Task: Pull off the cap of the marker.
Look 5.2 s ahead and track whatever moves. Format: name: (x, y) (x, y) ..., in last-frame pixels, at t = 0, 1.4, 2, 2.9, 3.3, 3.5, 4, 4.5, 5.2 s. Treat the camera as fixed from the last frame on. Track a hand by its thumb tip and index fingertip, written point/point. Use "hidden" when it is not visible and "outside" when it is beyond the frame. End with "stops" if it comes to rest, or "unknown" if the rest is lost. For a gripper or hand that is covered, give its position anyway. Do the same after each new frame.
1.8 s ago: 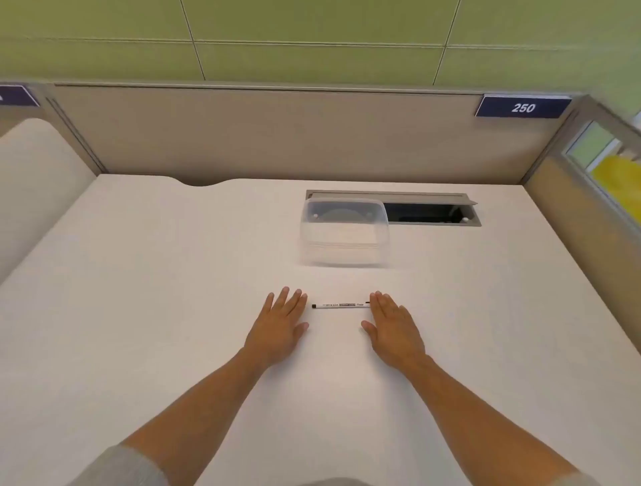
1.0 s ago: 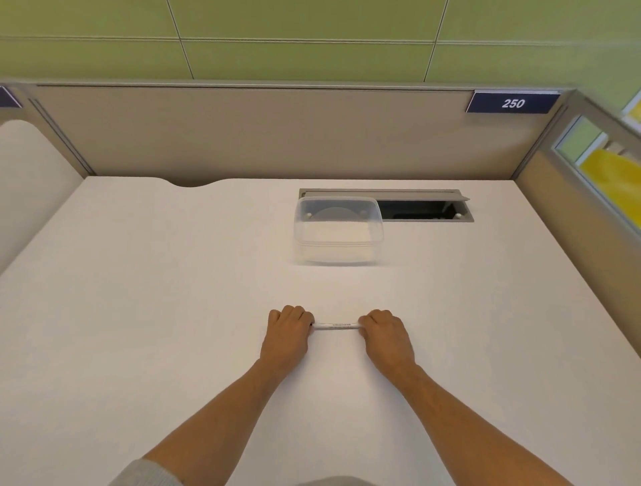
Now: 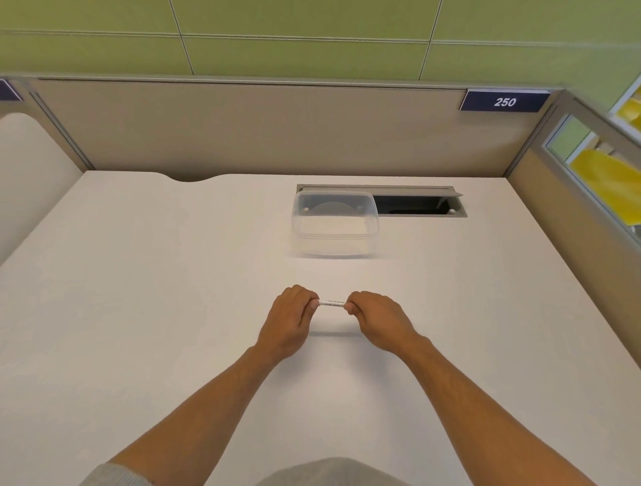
left hand: (314, 299)/(316, 306) (316, 290)/(318, 311) (316, 294)/(313, 315) (316, 292)/(316, 318) (316, 298)/(315, 316) (317, 294)/(314, 322) (317, 298)/(314, 322) (320, 296)/(323, 315) (319, 295)/(314, 322)

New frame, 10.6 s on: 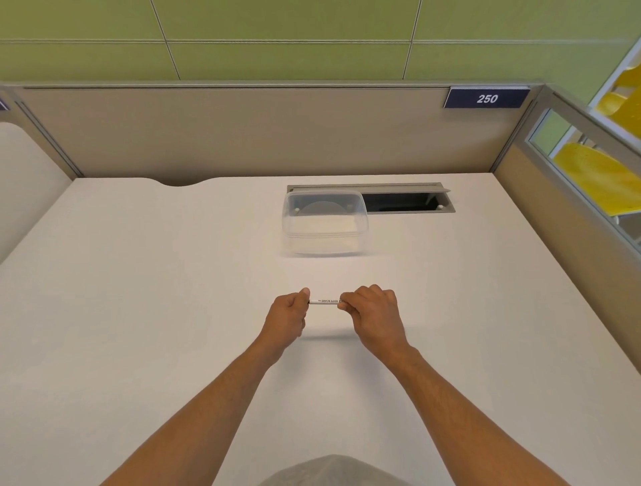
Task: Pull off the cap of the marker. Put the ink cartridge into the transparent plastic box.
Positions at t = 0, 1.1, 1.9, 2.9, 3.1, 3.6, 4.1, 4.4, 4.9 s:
white marker with black end: (335, 302) (339, 313) (335, 319) (346, 331) (344, 329) (342, 299) (330, 301) (334, 301) (352, 296)
left hand: (308, 289)/(297, 315) (265, 300)/(264, 298) (270, 300)/(263, 304) (250, 325)/(252, 319) (250, 328)/(252, 316) stops
right hand: (343, 301)/(344, 304) (346, 314)/(347, 323) (340, 321)/(342, 332) (348, 321)/(332, 321) (345, 325)/(332, 319) (336, 303)/(329, 309) (333, 309)/(327, 316) (332, 304)/(335, 318) (345, 297)/(341, 309)

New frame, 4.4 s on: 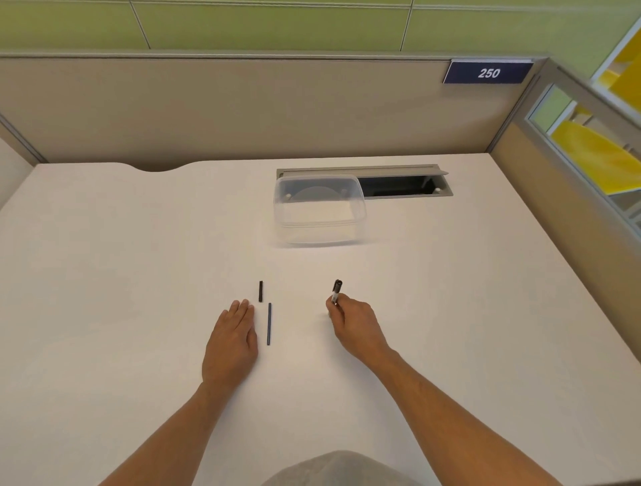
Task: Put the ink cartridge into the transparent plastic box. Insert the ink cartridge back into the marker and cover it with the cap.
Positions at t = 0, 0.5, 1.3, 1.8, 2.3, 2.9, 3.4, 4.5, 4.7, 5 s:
white marker with black end: (335, 296) (352, 290) (377, 298) (384, 287) (371, 273) (365, 269) (364, 269) (370, 306) stops
dark ink cartridge: hidden (331, 313) (336, 313) (318, 303) (307, 218) (315, 213) (312, 218) stops
left hand: (247, 328)/(247, 310) (246, 330)/(247, 311) (332, 323)/(332, 310) (301, 306)/(306, 304) (307, 230)/(303, 225) (314, 217)/(309, 214) (315, 193)/(307, 199) (274, 323)/(267, 323) (270, 326)/(267, 329) (284, 321)/(274, 326)
right hand: (333, 299)/(336, 314) (346, 291)/(342, 304) (365, 298)/(358, 303) (374, 284)/(364, 289) (362, 270)/(353, 275) (358, 266)/(347, 270) (357, 266)/(346, 270) (362, 302)/(351, 306) stops

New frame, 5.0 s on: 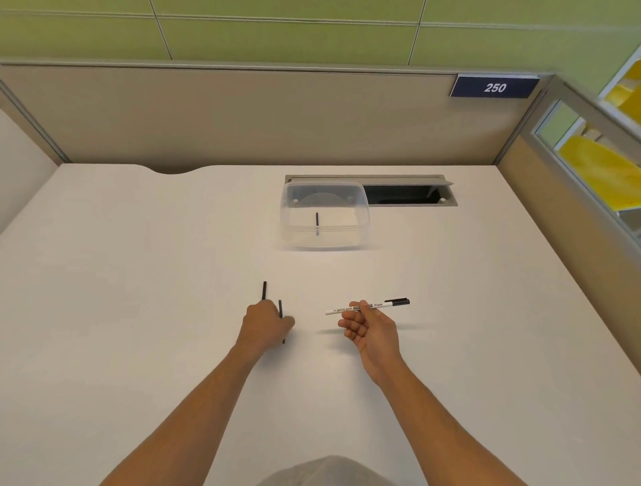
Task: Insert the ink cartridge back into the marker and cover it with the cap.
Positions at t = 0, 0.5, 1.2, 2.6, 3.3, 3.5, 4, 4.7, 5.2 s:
short black end cap: (264, 291) (264, 291) (264, 291) (264, 291) (279, 288) (301, 289) (320, 294) (323, 299) hidden
dark blue ink cartridge: (281, 319) (305, 296) (305, 293) hidden hidden hidden hidden hidden hidden
left hand: (285, 321)/(276, 325) (306, 294)/(297, 287) (305, 290)/(296, 286) (301, 301)/(301, 295) (269, 292)/(266, 297) (289, 294)/(293, 296) (307, 294)/(314, 295) (314, 299)/(320, 303) (320, 304)/(324, 304)

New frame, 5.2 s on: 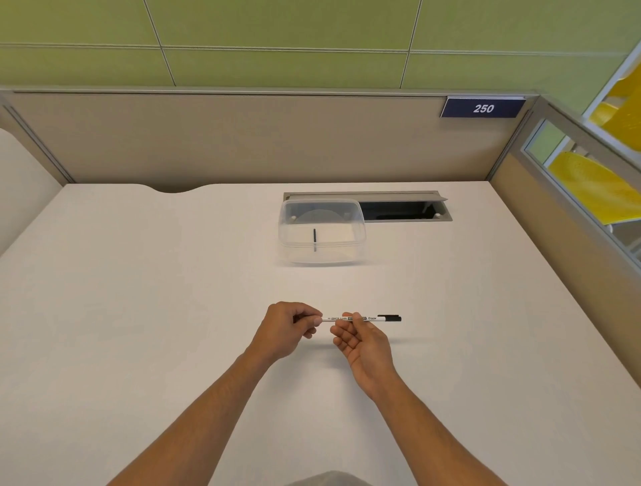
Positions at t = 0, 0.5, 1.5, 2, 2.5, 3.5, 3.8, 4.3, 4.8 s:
white marker with black end: (360, 319) (358, 318) (340, 316) (340, 320) (339, 322) (331, 323) (329, 318) (328, 308) (328, 304)
left hand: (317, 319)/(321, 319) (315, 320)/(319, 320) (306, 315)/(308, 313) (304, 320)/(307, 321) (304, 319)/(307, 323) (291, 323)/(294, 324) (289, 317)/(291, 315) (289, 310)/(293, 307) (288, 305)/(294, 303)
right hand: (354, 314)/(341, 316) (350, 313)/(337, 316) (341, 316)/(350, 319) (345, 318)/(350, 322) (345, 321)/(352, 329) (349, 326)/(345, 321) (357, 320)/(352, 312) (356, 307)/(351, 304) (354, 305)/(350, 303)

